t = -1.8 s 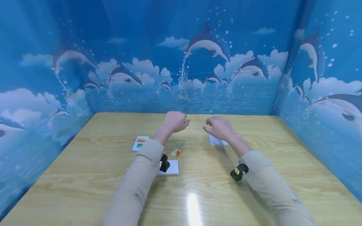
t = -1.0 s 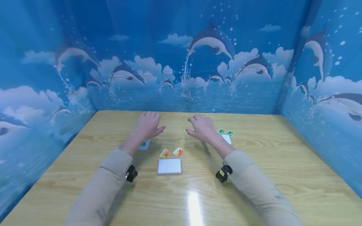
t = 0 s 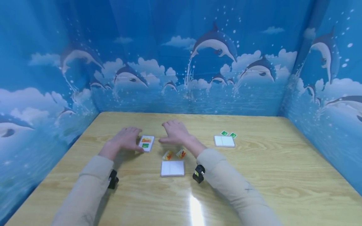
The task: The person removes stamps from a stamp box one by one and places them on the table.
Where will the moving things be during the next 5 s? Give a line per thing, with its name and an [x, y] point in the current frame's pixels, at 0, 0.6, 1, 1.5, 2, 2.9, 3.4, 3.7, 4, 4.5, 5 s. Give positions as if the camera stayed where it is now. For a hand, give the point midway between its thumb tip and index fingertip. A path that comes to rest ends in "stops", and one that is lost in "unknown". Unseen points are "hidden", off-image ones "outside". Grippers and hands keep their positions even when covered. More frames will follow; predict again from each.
white stamp box: [146, 144] [147, 144] [149, 144] [153, 145] stops
clear plastic lid: [146, 143] [147, 143] [149, 144] [153, 144] [153, 145] [153, 145] [153, 146] [153, 145] [157, 143] [168, 138] [184, 136]
orange stamp: [147, 141] [148, 141] [149, 142] [152, 143] stops
green stamp: [145, 146] [146, 146] [149, 147] [153, 148] stops
left hand: [142, 140] [146, 143] [150, 144] [150, 145] [150, 145] [151, 146] [151, 145] [151, 144] [150, 144] [152, 146] [152, 147]
right hand: [160, 133] [154, 141] [154, 143] [155, 146] [155, 147] [155, 147] [154, 146] [155, 145] [158, 143] [171, 136] [186, 135]

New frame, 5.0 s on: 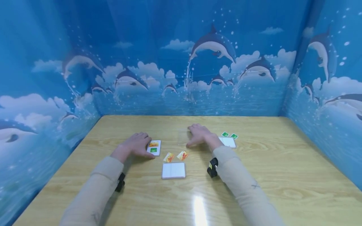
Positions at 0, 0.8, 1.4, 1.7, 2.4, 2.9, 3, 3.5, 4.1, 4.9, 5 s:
right hand: [187, 137] [190, 141] [186, 137] [180, 134] [158, 135] [155, 140] [155, 140] [155, 144] stops

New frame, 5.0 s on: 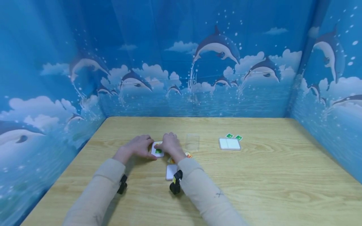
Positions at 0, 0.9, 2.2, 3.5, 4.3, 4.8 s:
orange stamp: [157, 144] [161, 142] [173, 137] [173, 141] [173, 141] hidden
right hand: [158, 146] [166, 142] [177, 137] [178, 139] [176, 138] [164, 142]

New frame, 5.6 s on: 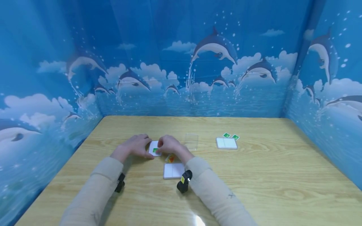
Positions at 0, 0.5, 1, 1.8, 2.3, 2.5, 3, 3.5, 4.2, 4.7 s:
green stamp: [156, 150] [156, 150] [157, 148] [165, 136] stops
left hand: [153, 150] [152, 150] [153, 150] [153, 150] [152, 150] [153, 150] [153, 150] [153, 150] [154, 145] [162, 137]
right hand: [156, 151] [157, 151] [159, 148] [168, 137] [165, 137] [164, 137] [165, 137] [166, 136] [167, 133] [178, 135]

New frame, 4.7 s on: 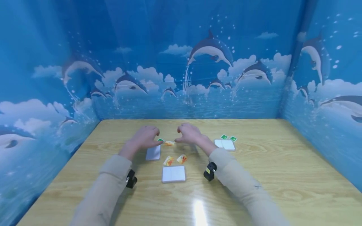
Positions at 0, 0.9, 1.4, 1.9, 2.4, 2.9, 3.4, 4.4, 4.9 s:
clear plastic lid: [190, 142] [190, 142] [190, 143] [189, 142] [180, 142] [174, 140] [168, 142] [156, 148] [154, 149]
left hand: [160, 140] [184, 143] [185, 148] [185, 143] [177, 141] [172, 140] [165, 142] [154, 149] [152, 150]
right hand: [176, 137] [193, 143] [193, 144] [190, 142] [182, 141] [176, 140] [170, 142] [159, 150] [157, 151]

